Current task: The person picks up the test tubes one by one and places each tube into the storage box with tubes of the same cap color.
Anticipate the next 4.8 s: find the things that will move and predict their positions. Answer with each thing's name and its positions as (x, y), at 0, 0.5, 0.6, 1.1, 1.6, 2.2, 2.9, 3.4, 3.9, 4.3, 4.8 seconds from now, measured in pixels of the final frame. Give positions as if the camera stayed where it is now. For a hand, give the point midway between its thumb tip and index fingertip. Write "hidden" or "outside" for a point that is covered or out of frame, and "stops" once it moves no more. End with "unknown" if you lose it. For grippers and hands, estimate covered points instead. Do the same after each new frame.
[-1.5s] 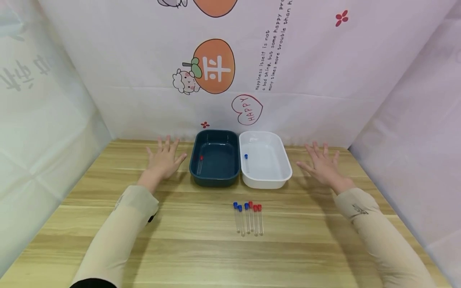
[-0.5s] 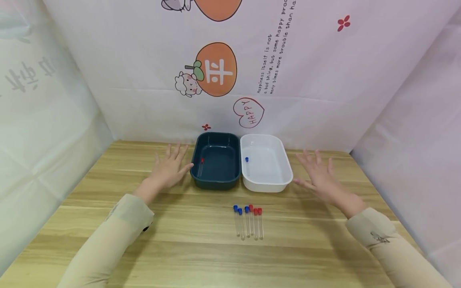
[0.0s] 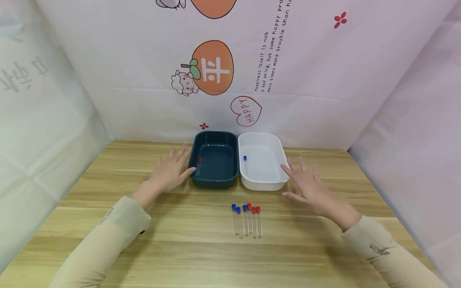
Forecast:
red-capped test tube: (259, 222) (259, 222) (259, 222) (259, 222) (259, 222) (259, 222) (259, 222) (259, 216) (258, 207) (256, 194) (246, 185)
right hand: (287, 179) (275, 189) (273, 191) (265, 202) (263, 210) (262, 218) (262, 220) (262, 213) (261, 205) (260, 192) (250, 183)

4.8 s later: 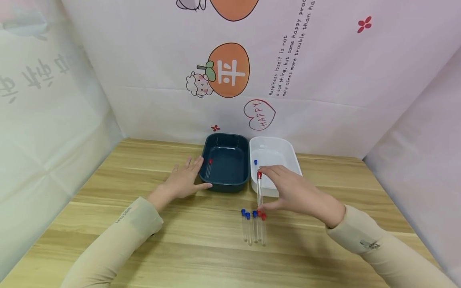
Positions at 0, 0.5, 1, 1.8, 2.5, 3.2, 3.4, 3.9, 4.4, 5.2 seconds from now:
red-capped test tube: (259, 190) (249, 180) (237, 172) (226, 162) (219, 165) (214, 169) (215, 170) (213, 171) stops
right hand: (263, 189) (253, 180) (241, 172) (230, 162) (223, 165) (218, 168) (218, 168) (217, 169) stops

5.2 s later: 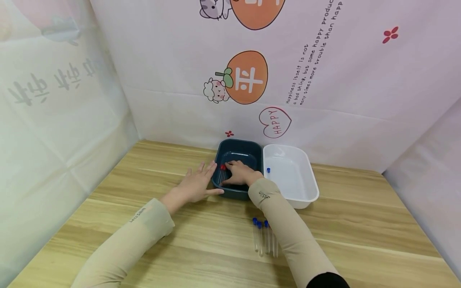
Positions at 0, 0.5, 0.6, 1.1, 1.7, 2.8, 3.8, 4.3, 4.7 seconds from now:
right hand: (227, 173) (228, 170) (228, 169) (231, 167) (230, 166) (254, 185) (282, 217) (283, 229) (281, 235)

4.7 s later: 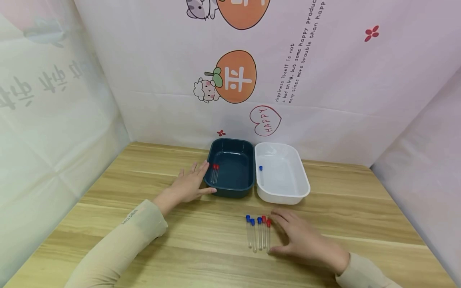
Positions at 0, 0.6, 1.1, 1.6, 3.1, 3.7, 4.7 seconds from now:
red-capped test tube: (269, 237) (268, 236) (269, 236) (270, 235) (266, 212) (258, 201) (247, 181)
right hand: (273, 231) (271, 234) (273, 232) (275, 231) (270, 209) (262, 198) (251, 180)

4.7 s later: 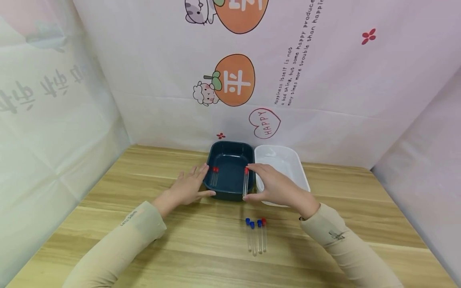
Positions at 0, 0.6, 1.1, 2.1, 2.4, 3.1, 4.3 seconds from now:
red-capped test tube: (246, 183) (238, 175) (231, 171) (224, 175) (224, 177) (221, 177) (218, 178)
right hand: (250, 182) (242, 175) (235, 170) (228, 174) (227, 176) (224, 177) (222, 175)

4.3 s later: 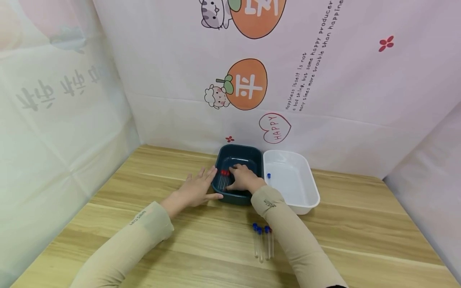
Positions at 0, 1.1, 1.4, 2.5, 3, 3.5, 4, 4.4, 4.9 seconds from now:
right hand: (231, 178) (236, 171) (240, 173) (267, 196) (271, 216) (276, 230) (277, 236) stops

